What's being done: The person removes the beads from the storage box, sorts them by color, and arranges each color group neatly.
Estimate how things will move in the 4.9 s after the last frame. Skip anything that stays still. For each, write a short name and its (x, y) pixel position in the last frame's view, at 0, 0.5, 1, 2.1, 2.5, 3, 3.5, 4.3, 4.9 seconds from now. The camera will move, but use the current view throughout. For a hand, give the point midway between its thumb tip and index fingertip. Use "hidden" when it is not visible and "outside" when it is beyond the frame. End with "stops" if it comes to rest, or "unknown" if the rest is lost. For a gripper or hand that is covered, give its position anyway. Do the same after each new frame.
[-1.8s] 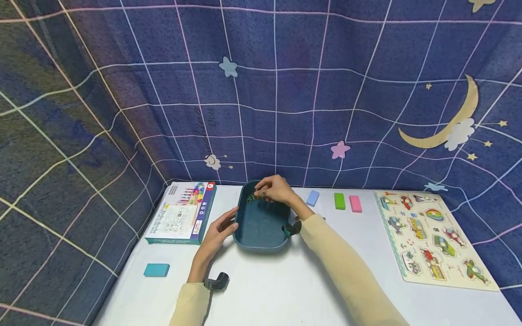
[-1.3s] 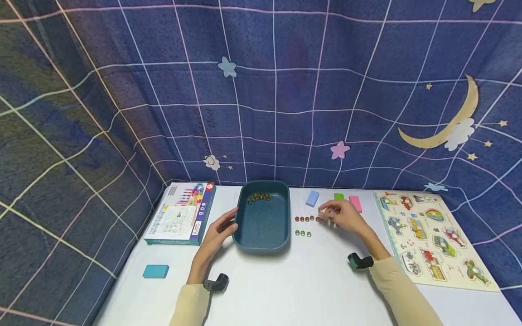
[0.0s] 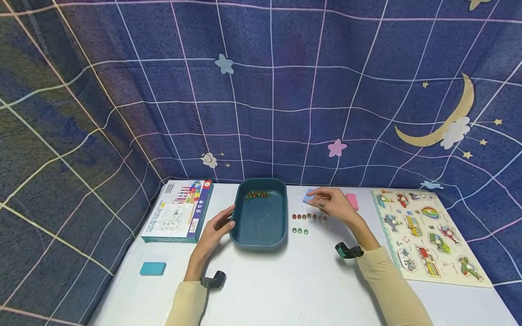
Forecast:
red glass bead: hidden hidden (248, 202) (330, 217) stops
green glass bead: hidden hidden hidden hidden hidden hidden hidden (249, 200) (275, 193)
right hand: (302, 199) (245, 190) (243, 203) (323, 214) (324, 218) (323, 215) (274, 190) (244, 202) (271, 195)

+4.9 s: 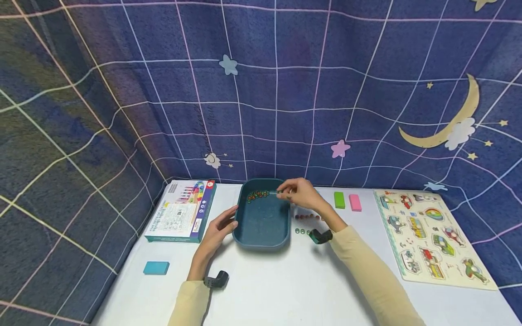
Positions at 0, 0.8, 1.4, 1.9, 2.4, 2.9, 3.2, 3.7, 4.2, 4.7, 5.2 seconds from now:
green glass bead: (278, 194) (315, 232) stops
green glass bead: hidden hidden hidden hidden (251, 202) (248, 201) (278, 192) (322, 230) stops
right hand: (274, 196) (309, 233) (308, 227) (262, 191) (244, 202) (244, 199) (273, 192) (316, 227) (317, 232) (312, 217) (252, 187)

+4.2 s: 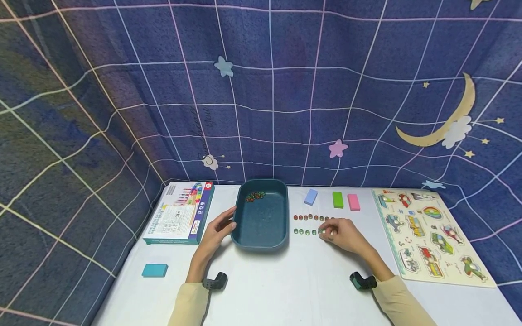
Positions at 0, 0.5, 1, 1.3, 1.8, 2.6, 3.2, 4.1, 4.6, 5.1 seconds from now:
red glass bead: hidden hidden hidden hidden (251, 199) (326, 230) (328, 230) (339, 220) stops
right hand: (316, 232) (310, 218) (249, 188) (248, 196) (246, 198) (320, 230) (323, 229) (333, 219) (294, 192) (244, 199)

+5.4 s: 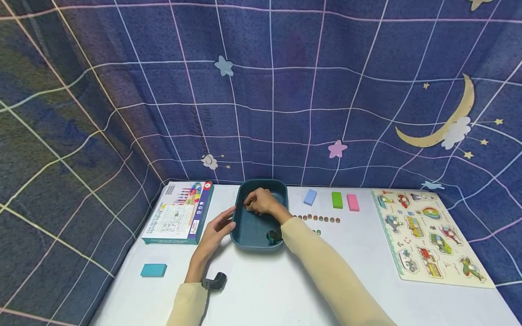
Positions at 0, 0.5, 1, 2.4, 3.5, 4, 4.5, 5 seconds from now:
red glass bead: (246, 205) (247, 200) (307, 204) (343, 221) stops
green glass bead: hidden hidden hidden hidden (248, 202) (246, 203) (293, 204) (325, 232)
right hand: (242, 206) (243, 199) (300, 205) (336, 212) (243, 203) (241, 200) (287, 205) (320, 233)

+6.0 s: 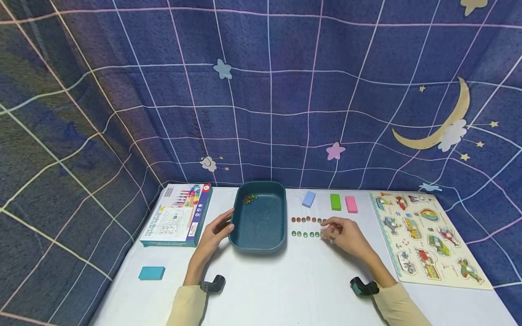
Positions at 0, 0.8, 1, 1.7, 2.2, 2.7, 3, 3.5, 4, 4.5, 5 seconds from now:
green glass bead: hidden hidden (249, 201) (270, 194) (328, 231) stops
red glass bead: hidden hidden hidden hidden hidden hidden hidden hidden hidden (245, 206) (264, 192)
right hand: (315, 228) (246, 196) (245, 203) (264, 196) (321, 229) (321, 235) (322, 233) (287, 204) (243, 193) (240, 206) (258, 192)

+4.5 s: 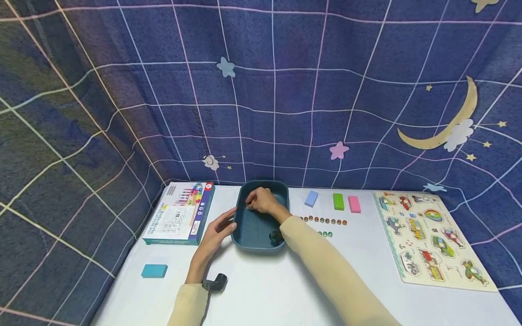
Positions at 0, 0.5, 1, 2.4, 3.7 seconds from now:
red glass bead: (248, 205) (266, 191) (339, 216) (350, 223) (350, 223)
right hand: (243, 205) (261, 191) (332, 210) (312, 189) (249, 194)

